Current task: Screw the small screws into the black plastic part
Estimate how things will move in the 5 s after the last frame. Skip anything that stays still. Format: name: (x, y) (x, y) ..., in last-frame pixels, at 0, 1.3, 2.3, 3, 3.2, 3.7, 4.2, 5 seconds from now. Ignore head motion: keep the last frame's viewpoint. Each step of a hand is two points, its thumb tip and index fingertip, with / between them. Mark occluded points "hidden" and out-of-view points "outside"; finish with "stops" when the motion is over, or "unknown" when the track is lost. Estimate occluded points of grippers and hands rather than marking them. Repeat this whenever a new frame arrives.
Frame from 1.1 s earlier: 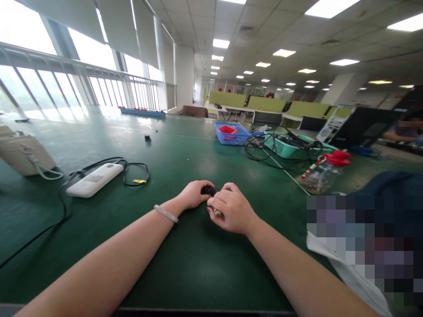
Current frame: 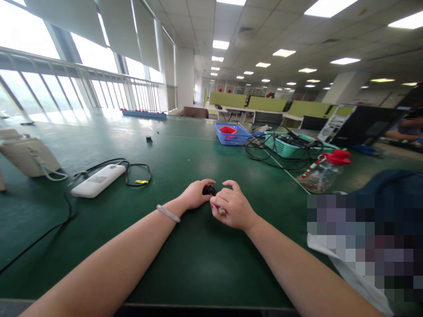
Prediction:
small silver screwdriver: (219, 209) (228, 189) (224, 196) (226, 189) (228, 188) (246, 181) (245, 183) (254, 181)
black plastic part: (209, 189) (208, 192) (207, 192) (208, 192) (210, 189) (210, 192) (210, 192) (202, 195)
small black plastic part: hidden (215, 197) hidden hidden hidden (229, 192) stops
left hand: (210, 197)/(216, 183) (212, 201)/(216, 180) (211, 200)/(217, 182) (211, 198)/(217, 183) (213, 194)/(218, 183) (200, 184)/(206, 180) (206, 184)/(205, 188) (233, 209)/(232, 187)
right hand: (213, 204)/(213, 206) (229, 182)/(226, 190) (221, 192)/(218, 198) (223, 186)/(220, 192) (227, 183)/(222, 190) (252, 174)/(245, 180) (251, 175)/(244, 182) (263, 174)/(255, 178)

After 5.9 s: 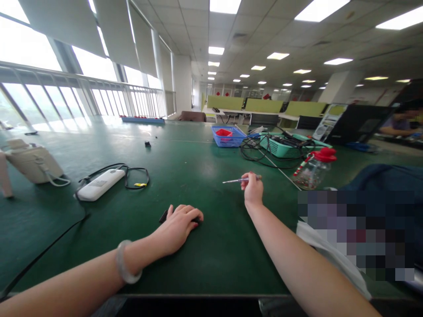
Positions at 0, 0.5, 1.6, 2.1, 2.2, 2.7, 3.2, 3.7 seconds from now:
black plastic part: (164, 216) (108, 233) hidden hidden hidden (98, 234) (107, 241) (108, 239)
small black plastic part: (196, 220) (122, 230) (119, 233) (118, 235) (115, 240) (115, 240) (120, 236) (121, 237)
left hand: (195, 221)/(202, 222) (121, 230)/(133, 225) (121, 234)/(124, 220) (117, 237)/(118, 225) (105, 233)/(112, 222) (98, 237)/(105, 221) (118, 242)/(125, 224) (116, 243)/(123, 219)

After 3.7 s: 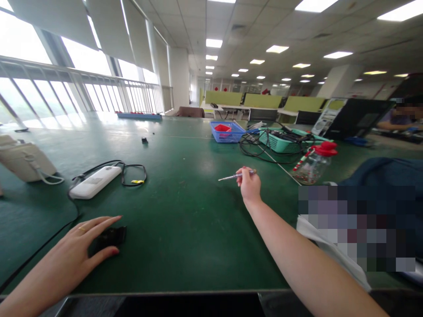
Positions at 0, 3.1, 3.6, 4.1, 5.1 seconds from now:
small silver screwdriver: (237, 176) hidden (229, 168) (220, 202) (208, 211)
black plastic part: (104, 238) (203, 193) stops
left hand: (112, 242)/(120, 217) (206, 197)/(208, 190) (208, 194)/(208, 185) (206, 195)/(209, 186) (204, 194)/(208, 184)

